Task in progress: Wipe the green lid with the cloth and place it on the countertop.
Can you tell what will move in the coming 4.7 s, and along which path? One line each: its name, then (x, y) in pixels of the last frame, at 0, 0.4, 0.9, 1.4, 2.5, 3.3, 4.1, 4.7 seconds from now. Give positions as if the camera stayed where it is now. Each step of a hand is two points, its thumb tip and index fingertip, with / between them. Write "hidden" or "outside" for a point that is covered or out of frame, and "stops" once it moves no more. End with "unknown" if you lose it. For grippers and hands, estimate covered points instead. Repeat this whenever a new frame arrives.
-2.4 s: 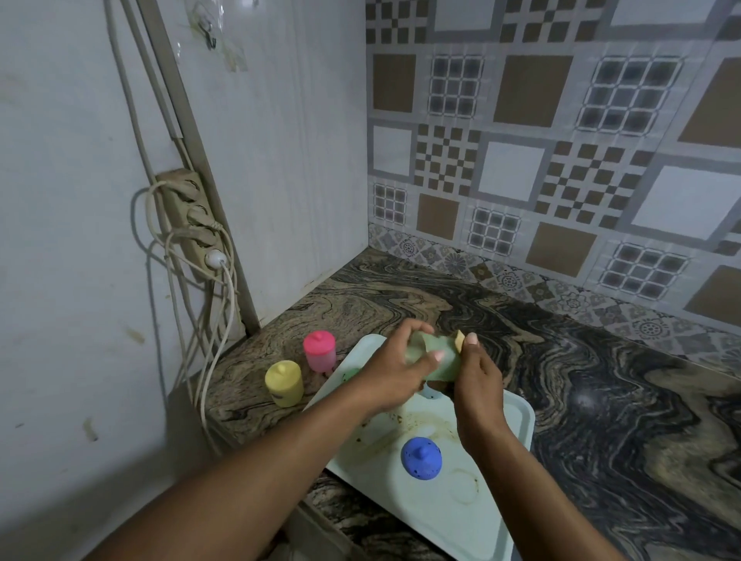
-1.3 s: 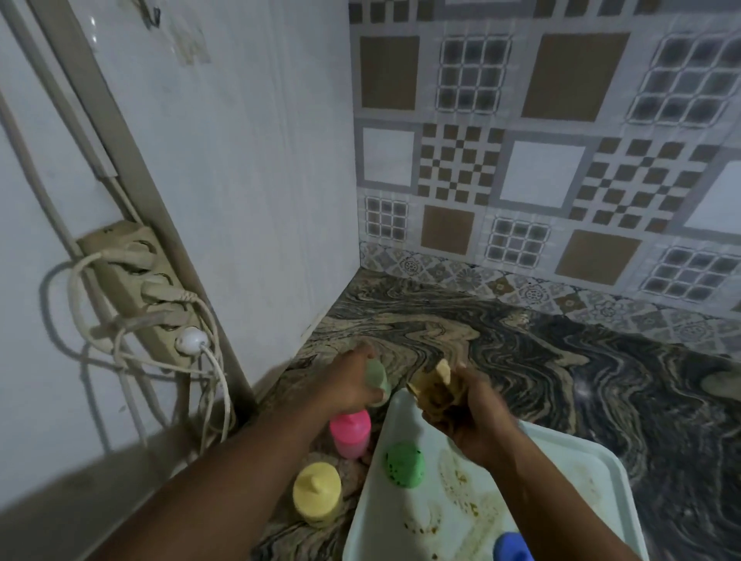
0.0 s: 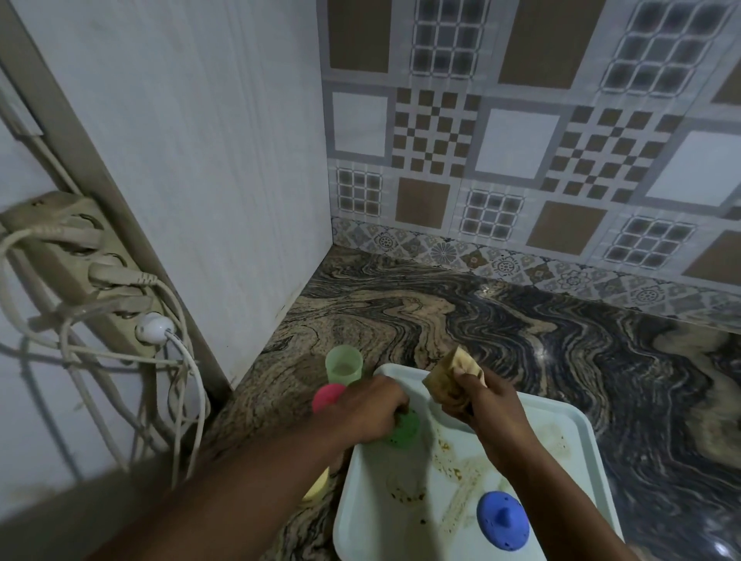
green lid: (403, 427) (397, 390) (420, 354) (425, 367) (421, 353) (425, 351) (422, 318) (431, 311)
yellow-brown cloth: (453, 379) (423, 395) (440, 371) (453, 364) (444, 354) (450, 348) (452, 336) (467, 343)
left hand: (385, 412)/(389, 419) (402, 374)/(406, 366) (414, 357)/(415, 349) (431, 339)/(432, 345) (425, 324)/(434, 334) (431, 324)/(435, 333) (413, 305)/(422, 306) (419, 302)/(423, 303)
right hand: (460, 372)/(452, 365) (438, 414)/(416, 394) (459, 347)/(436, 343) (454, 352)/(444, 342) (455, 357)/(442, 332) (453, 351)/(447, 326) (456, 338)/(458, 311) (479, 345)/(477, 319)

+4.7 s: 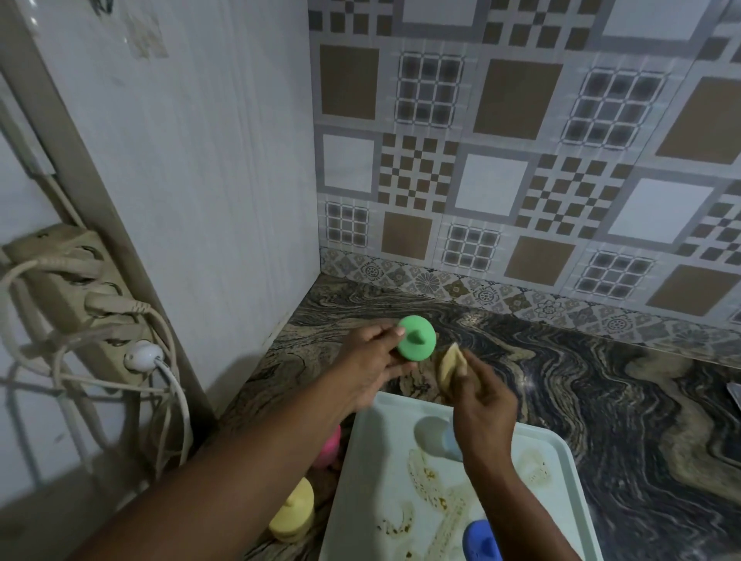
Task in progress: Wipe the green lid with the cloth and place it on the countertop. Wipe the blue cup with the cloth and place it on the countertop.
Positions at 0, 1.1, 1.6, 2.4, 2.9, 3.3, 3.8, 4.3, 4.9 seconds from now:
green lid: (416, 338) (399, 361) (408, 361) (336, 386) stops
translucent blue cup: (450, 441) (450, 441) (450, 441) (450, 441) (450, 441) (450, 441) (450, 441) (505, 436) (569, 475)
yellow-brown cloth: (450, 369) (421, 367) (435, 362) (385, 397) (381, 398) (382, 400) (489, 378) (560, 467) (549, 485)
left hand: (404, 329)/(408, 331) (385, 344)/(397, 346) (394, 361)/(412, 334) (340, 382)/(339, 372) (341, 386)/(338, 374) (346, 391)/(338, 379) (397, 382)/(390, 359) (472, 443)/(472, 445) (488, 431)/(490, 438)
right hand: (461, 370)/(459, 346) (446, 389)/(422, 364) (428, 353)/(421, 351) (388, 379)/(388, 390) (389, 386)/(392, 398) (390, 388)/(387, 397) (514, 353)/(471, 359) (578, 442)/(538, 438) (571, 455)/(540, 462)

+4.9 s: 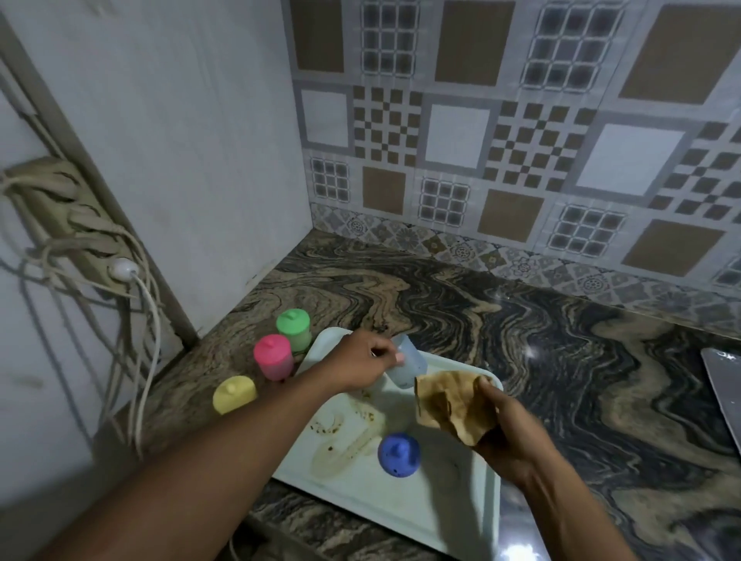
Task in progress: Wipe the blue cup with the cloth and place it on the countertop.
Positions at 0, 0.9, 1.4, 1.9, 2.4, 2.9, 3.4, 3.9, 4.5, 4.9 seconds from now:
translucent blue cup: (404, 361) (374, 341) (353, 319) (353, 314) (350, 307) (345, 301) (343, 301) (344, 304) stops
yellow-brown cloth: (454, 405) (407, 353) (397, 346) (405, 339) (404, 327) (394, 310) (387, 308) (389, 304) (399, 309) (400, 310)
left hand: (403, 354)/(405, 360) (388, 325)/(391, 337) (379, 315)/(384, 316) (376, 304)/(376, 321) (386, 296)/(391, 285) (365, 275)/(382, 286) (359, 269)/(378, 290) (368, 273)/(373, 294) (371, 321)/(377, 290) (378, 320)/(382, 296)
right hand: (476, 381)/(452, 386) (415, 321)/(388, 345) (399, 316)/(373, 327) (406, 311)/(381, 324) (410, 309)/(386, 318) (411, 291)/(389, 305) (405, 290)/(385, 305) (411, 291)/(385, 310) (412, 299)/(388, 311) (416, 300)/(393, 309)

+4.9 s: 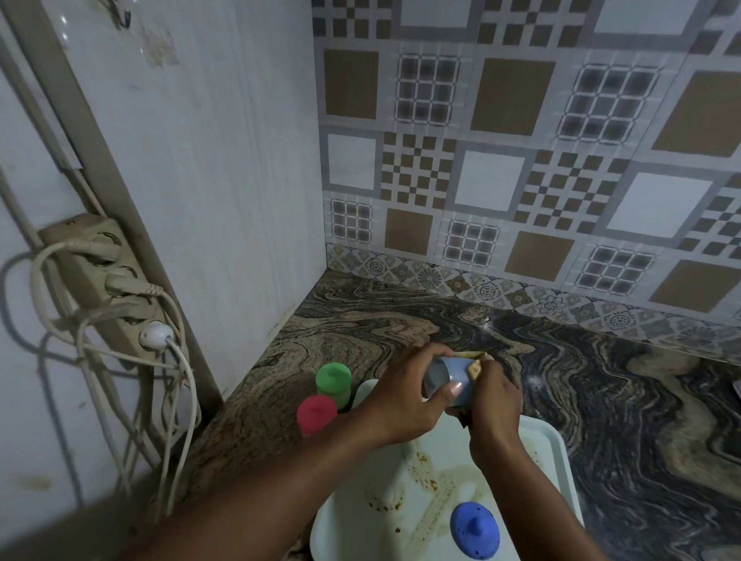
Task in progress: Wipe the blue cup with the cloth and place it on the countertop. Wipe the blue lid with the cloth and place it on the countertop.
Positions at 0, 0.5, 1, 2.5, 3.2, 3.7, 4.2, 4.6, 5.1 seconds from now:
translucent blue cup: (450, 379) (434, 374) (420, 370) (374, 346) (372, 359) (371, 369) stops
blue lid: (475, 530) (475, 530) (475, 530) (475, 530) (475, 530) (482, 537) (512, 478) (513, 470) (510, 457)
yellow-brown cloth: (472, 368) (458, 360) (449, 379) (431, 380) (471, 394) (557, 491) (516, 515) (524, 509) (508, 424)
left hand: (459, 383)/(452, 353) (450, 397)/(434, 344) (426, 382)/(413, 340) (377, 361)/(369, 321) (402, 356)/(391, 323) (487, 535)/(482, 511) (506, 478)/(516, 456) (496, 446)/(497, 446) (502, 435)/(506, 440)
right hand: (489, 357)/(465, 368) (483, 343)/(450, 346) (452, 355)/(430, 358) (446, 344)/(419, 361) (487, 395)/(465, 381) (583, 473)/(547, 461) (536, 453)/(499, 457) (537, 434)/(510, 470) (534, 446)/(513, 427)

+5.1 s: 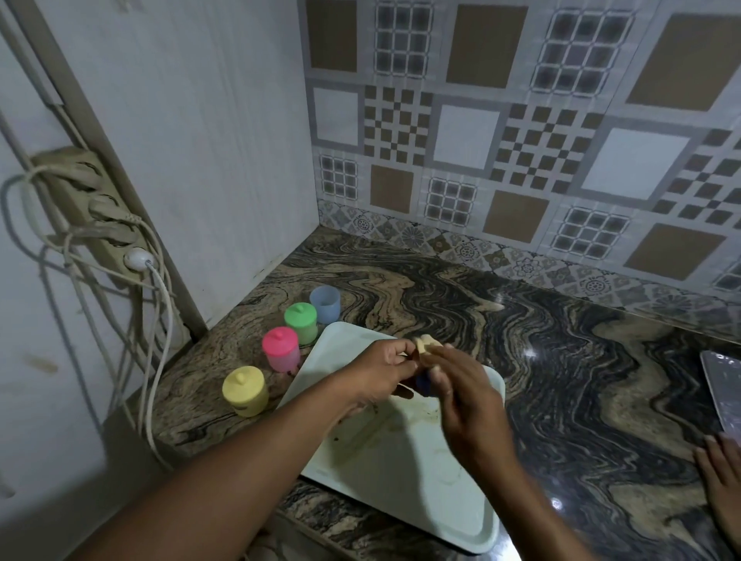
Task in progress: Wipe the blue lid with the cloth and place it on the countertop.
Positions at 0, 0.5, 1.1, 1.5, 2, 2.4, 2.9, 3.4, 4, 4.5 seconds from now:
blue lid: (424, 378) (425, 353) (407, 351) (396, 321) (397, 368) (413, 329) (400, 332) (397, 338) (374, 342) (339, 298)
yellow-brown cloth: (425, 350) (437, 386) (443, 352) (437, 366) (403, 341) (431, 321) (416, 322) (421, 375) (399, 340) (341, 307)
left hand: (424, 362)/(425, 366) (414, 350)/(412, 353) (404, 343)/(406, 347) (390, 316)/(394, 315) (396, 342)/(404, 346) (404, 330)/(412, 330) (390, 333)/(398, 332) (383, 335)/(390, 339) (377, 333)/(371, 332) (339, 306)/(350, 306)
right hand: (442, 368)/(430, 354) (456, 350)/(430, 349) (452, 340)/(438, 331) (459, 369)/(450, 340) (431, 384)/(412, 353) (435, 362)/(430, 326) (430, 374)/(415, 334) (439, 357)/(423, 337) (391, 325)/(385, 329) (343, 325)/(332, 303)

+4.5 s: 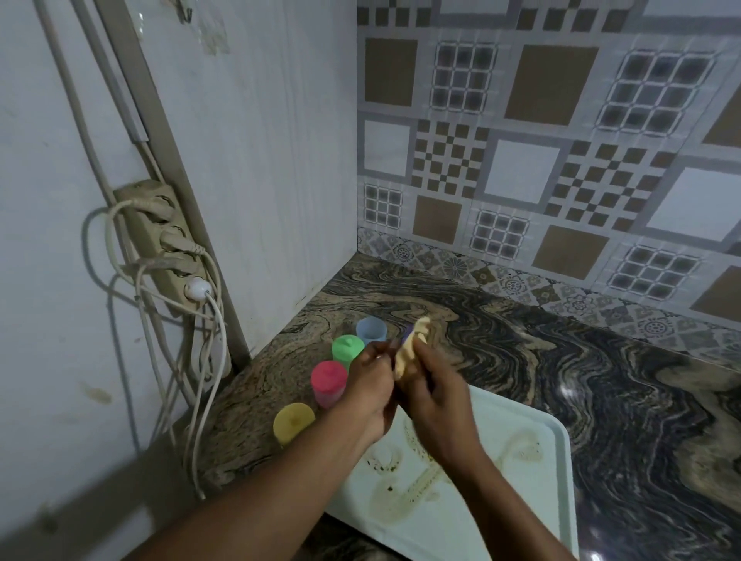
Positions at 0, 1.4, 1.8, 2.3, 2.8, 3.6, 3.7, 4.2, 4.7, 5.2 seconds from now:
blue lid: (405, 339) (394, 361) (384, 357) (394, 342) (405, 346) (402, 364) (402, 365) (378, 328) stops
yellow-brown cloth: (410, 349) (412, 351) (395, 345) (408, 365) (442, 341) (424, 380) (424, 379) (417, 369) (413, 371) (416, 378)
left hand: (401, 346)/(411, 346) (384, 347)/(390, 352) (375, 344)/(384, 342) (380, 333)/(382, 327) (389, 341)/(394, 343) (399, 363)/(408, 339) (400, 360)/(408, 342) (378, 321)/(370, 323) stops
right hand: (413, 370)/(399, 345) (415, 340)/(403, 352) (403, 359)/(396, 339) (414, 343)/(402, 343) (448, 331)/(440, 328) (428, 339)/(416, 357) (427, 342)/(414, 357) (430, 358)/(412, 356) (426, 362)/(407, 361) (429, 366)/(413, 367)

